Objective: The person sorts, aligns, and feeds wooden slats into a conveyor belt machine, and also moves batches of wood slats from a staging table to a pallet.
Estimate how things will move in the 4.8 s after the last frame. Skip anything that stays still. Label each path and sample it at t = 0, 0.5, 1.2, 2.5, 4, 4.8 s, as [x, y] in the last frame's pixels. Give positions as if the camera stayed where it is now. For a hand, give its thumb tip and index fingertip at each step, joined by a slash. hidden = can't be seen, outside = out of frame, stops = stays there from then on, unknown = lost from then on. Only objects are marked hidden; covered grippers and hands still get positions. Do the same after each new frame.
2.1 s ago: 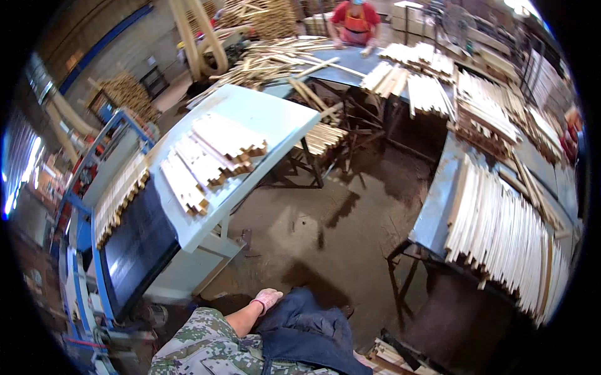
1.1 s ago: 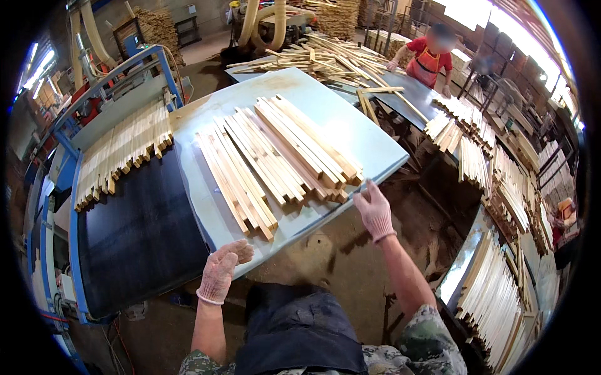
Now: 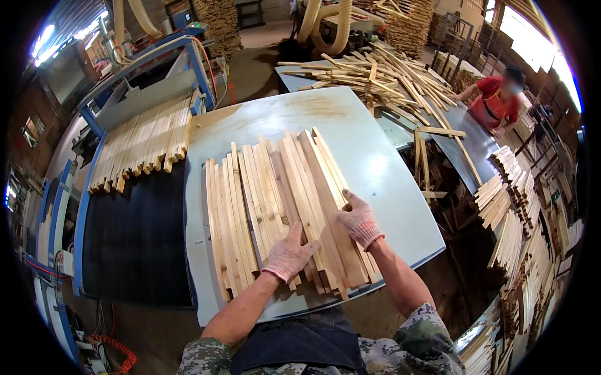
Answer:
first batch of pale wooden slats: [286, 214] [280, 214] [278, 213] [296, 214] [296, 212] [229, 216]
left hand: [317, 245]/[298, 221] [317, 244]/[299, 222] [313, 243]/[306, 227] [235, 246]/[218, 230] [238, 234]/[211, 230] [178, 224]/[164, 219]
right hand: [338, 213]/[347, 191] [311, 215]/[333, 185] [292, 211]/[311, 179] [364, 201]/[375, 174] [361, 193]/[369, 200] [286, 235]/[283, 226]

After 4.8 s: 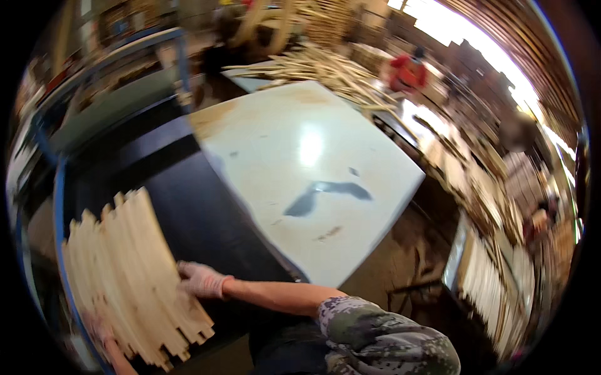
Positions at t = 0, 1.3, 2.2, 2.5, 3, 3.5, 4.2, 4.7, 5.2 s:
second batch of pale wooden slats: [481, 277] [481, 277] [481, 277] [481, 277] [473, 293] [479, 291] [474, 282] stops
left hand: [95, 302]/[85, 300] [399, 290]/[394, 292] [435, 280]/[428, 283] [448, 286]/[443, 288] [452, 294]/[447, 291] [452, 295]/[449, 290] [449, 268]/[444, 269] [447, 268]/[439, 270] [452, 274]/[447, 273]
right hand: [183, 287]/[179, 276] [350, 362]/[346, 364] [418, 332]/[417, 331] [456, 335]/[455, 336] [457, 340]/[453, 348] [461, 335]/[463, 343] [463, 318]/[466, 318] [467, 307]/[471, 307] [469, 304]/[467, 305]

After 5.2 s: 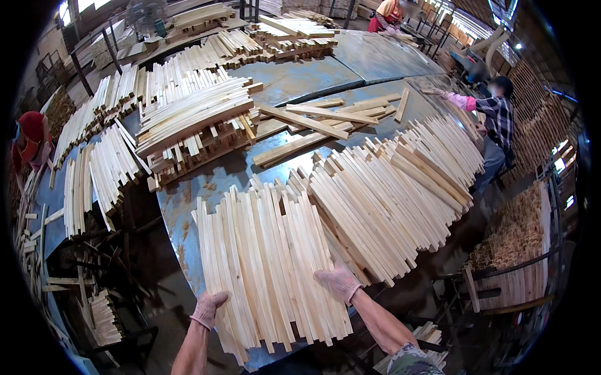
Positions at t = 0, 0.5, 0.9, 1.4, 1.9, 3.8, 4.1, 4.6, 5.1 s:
second batch of pale wooden slats: [269, 267] [255, 291] [192, 343] hidden hidden hidden hidden hidden hidden
left hand: [226, 295]/[227, 289] [213, 331]/[211, 319] outside unknown
right hand: [316, 273]/[319, 258] [317, 298]/[320, 281] [306, 326]/[300, 318] unknown

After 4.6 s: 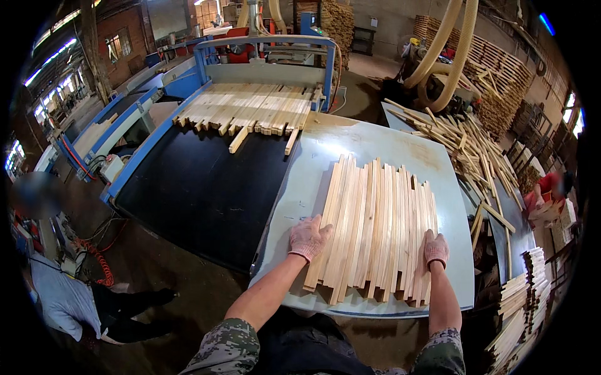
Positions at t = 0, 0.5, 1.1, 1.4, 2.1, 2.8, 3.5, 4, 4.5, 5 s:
single short wooden slat: hidden hidden hidden hidden hidden hidden [290, 107] [290, 107] [293, 105] [296, 145]
left hand: [330, 226]/[317, 215] [329, 226]/[318, 216] [330, 228]/[320, 217] [329, 230]/[319, 217] [320, 254]/[328, 240] [287, 144]/[288, 138] [285, 138]/[287, 128] [290, 127]/[297, 116] [295, 117]/[294, 116] [287, 161]/[288, 156]
right hand: [431, 231]/[438, 238] [432, 231]/[439, 238] [432, 232]/[441, 237] [432, 234]/[440, 238] [366, 216]/[385, 210] [362, 220]/[377, 215] [361, 223]/[376, 218] [363, 227]/[377, 220] [362, 226]/[376, 220] [355, 216]/[370, 212]

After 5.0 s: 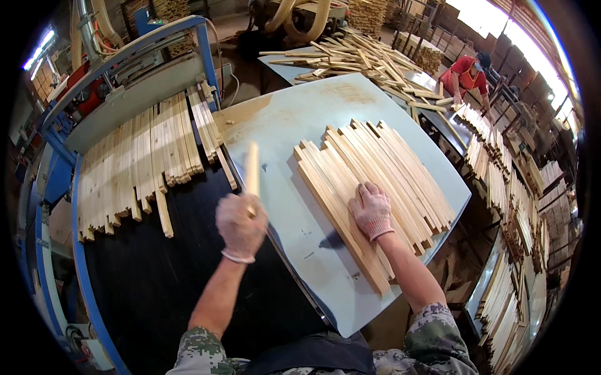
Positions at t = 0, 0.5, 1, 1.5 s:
single short wooden slat: [253, 178] [319, 206] stops
left hand: [256, 204]/[254, 199] [348, 261]/[345, 238] [231, 261]/[221, 248] [310, 259]/[306, 244]

